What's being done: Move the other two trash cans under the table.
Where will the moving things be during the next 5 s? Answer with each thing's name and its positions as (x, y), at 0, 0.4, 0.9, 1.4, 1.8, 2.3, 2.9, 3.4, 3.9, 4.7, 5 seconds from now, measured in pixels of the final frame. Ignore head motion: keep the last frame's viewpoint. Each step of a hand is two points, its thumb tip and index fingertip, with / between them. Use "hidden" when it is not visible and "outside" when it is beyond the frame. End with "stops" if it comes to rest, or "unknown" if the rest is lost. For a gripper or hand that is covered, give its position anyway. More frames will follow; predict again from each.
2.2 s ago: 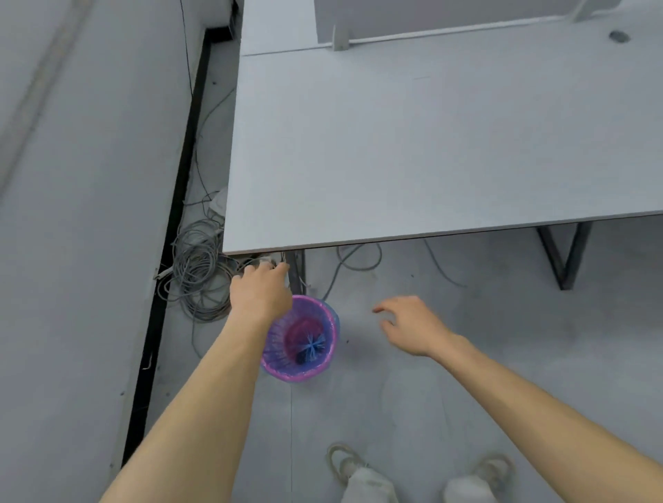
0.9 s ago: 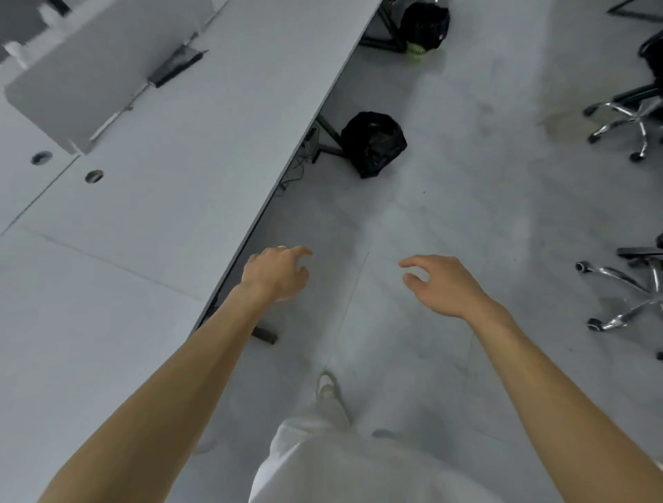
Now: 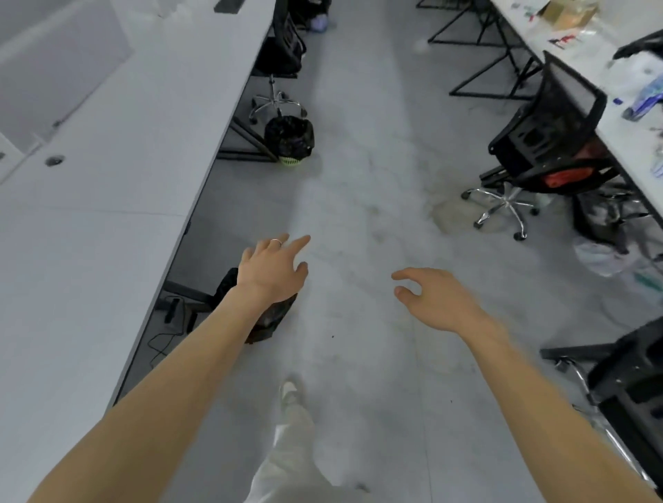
left hand: (303, 261)/(305, 232) (300, 146)/(305, 134) (334, 75)/(336, 70) (346, 25)/(346, 22) outside outside outside outside outside outside outside
right hand: (397, 287)/(391, 276) (375, 151)/(374, 149) (394, 71)/(392, 74) (394, 19)/(392, 22) outside outside outside outside outside outside outside

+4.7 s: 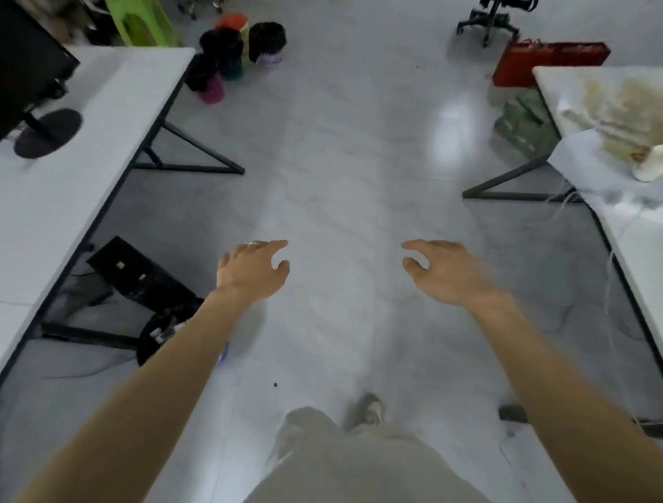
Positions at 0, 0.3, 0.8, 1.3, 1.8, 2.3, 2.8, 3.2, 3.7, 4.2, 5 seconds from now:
bright pink trash can with black liner: (205, 80) (205, 80) (205, 80) (205, 80) (205, 80) (205, 80) (205, 80) (205, 80) (203, 81) (183, 48) outside
blue trash can with black liner: (224, 53) (224, 53) (224, 53) (224, 53) (224, 53) (224, 53) (224, 53) (224, 53) (223, 49) (205, 33) outside
left hand: (284, 258)/(284, 237) (291, 175)/(288, 163) (285, 52)/(283, 48) (283, 10)/(279, 9) outside outside outside (192, 25)/(193, 33) (208, 71)/(212, 75) (173, 32)/(174, 36) outside
right hand: (408, 257)/(403, 242) (389, 165)/(385, 160) (364, 39)/(364, 39) outside outside outside outside outside/(201, 5) (221, 48)/(224, 56) (196, 14)/(201, 20) outside

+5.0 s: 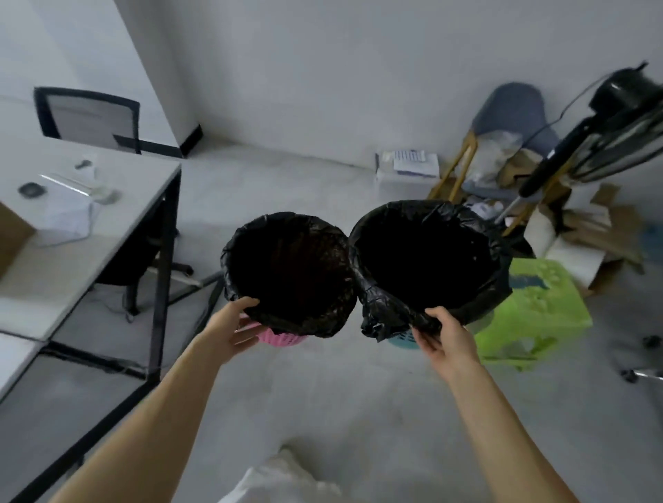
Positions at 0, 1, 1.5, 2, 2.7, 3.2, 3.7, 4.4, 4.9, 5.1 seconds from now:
bright pink trash can with black liner: (288, 278) (234, 128) (180, 66) (97, 39) outside outside (16, 169) (65, 217) (67, 241) (73, 237)
blue trash can with black liner: (429, 270) (348, 87) (274, 41) (198, 30) (58, 13) (16, 26) outside (23, 131) (25, 151) (17, 138)
left hand: (259, 301)/(258, 307) (223, 100)/(221, 111) (168, 32)/(168, 38) (96, 3)/(96, 13) outside outside outside (10, 160)/(15, 166) (24, 180)/(29, 191) (6, 163)/(15, 172)
right hand: (422, 311)/(424, 315) (342, 91)/(343, 95) (269, 37)/(270, 42) (199, 20)/(204, 26) (78, 7)/(81, 8) (31, 17)/(33, 17) outside (22, 113)/(26, 114) (28, 133)/(30, 133) (16, 118)/(17, 117)

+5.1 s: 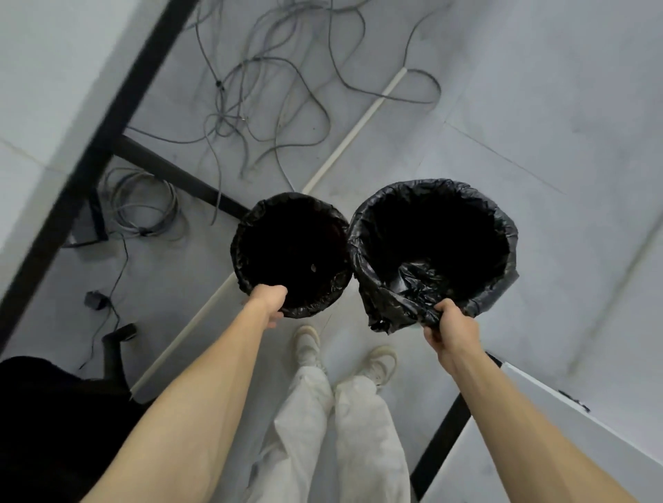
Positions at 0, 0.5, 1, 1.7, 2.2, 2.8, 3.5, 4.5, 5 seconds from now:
blue trash can with black liner: (433, 252) outside outside hidden hidden hidden hidden outside outside
left hand: (282, 291)/(274, 292) (607, 164)/(501, 180) unknown
right hand: (437, 308)/(438, 313) outside unknown

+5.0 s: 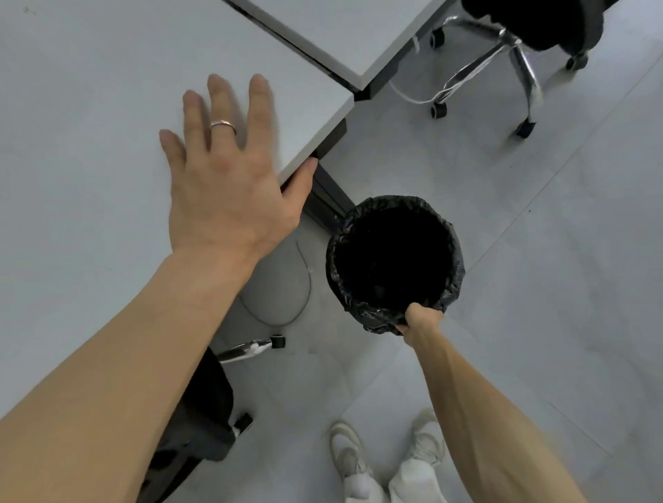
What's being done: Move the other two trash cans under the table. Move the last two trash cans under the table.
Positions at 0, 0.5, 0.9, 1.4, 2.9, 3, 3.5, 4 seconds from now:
blue trash can with black liner: (395, 263) (395, 269) (400, 283) (400, 283) hidden hidden hidden hidden
left hand: (305, 159)/(247, 83) (305, 165)/(247, 89) (269, 321)/(257, 224) outside unknown
right hand: (412, 308)/(425, 310) (398, 323)/(403, 327) (414, 369)/(396, 340) unknown

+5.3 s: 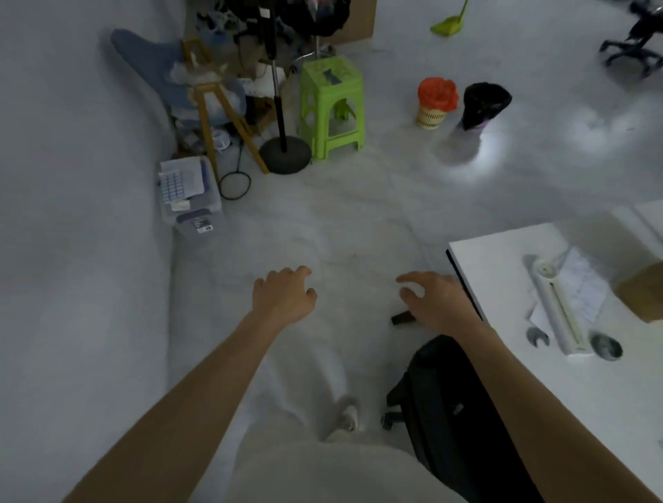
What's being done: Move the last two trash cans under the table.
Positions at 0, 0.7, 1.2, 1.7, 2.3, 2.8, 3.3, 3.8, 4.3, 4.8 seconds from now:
yellow trash can with red liner: (436, 102) (436, 102) (436, 102) (436, 102) (436, 102) (436, 102) (436, 101) (458, 57) (516, 23) (557, 44)
pale pink trash can with black liner: (484, 106) (484, 106) (484, 106) (484, 106) (484, 106) (484, 106) (489, 102) (501, 69) (553, 22) (491, 24)
left hand: (312, 287)/(308, 268) (351, 117)/(354, 114) (411, 58)/(411, 58) (431, 9)/(432, 11) (459, 6)/(456, 9) (444, 46)/(438, 50) (424, 88)/(420, 91) (456, 48)/(453, 49) (509, 2)/(505, 8) (543, 7)/(544, 12)
right hand: (402, 291)/(395, 283) (402, 138)/(402, 140) (453, 69)/(453, 71) (473, 21)/(473, 25) (491, 12)/(490, 18) (482, 52)/(481, 59) (473, 103)/(465, 109) (491, 65)/(489, 73) (524, 20)/(520, 27) (465, 27)/(464, 31)

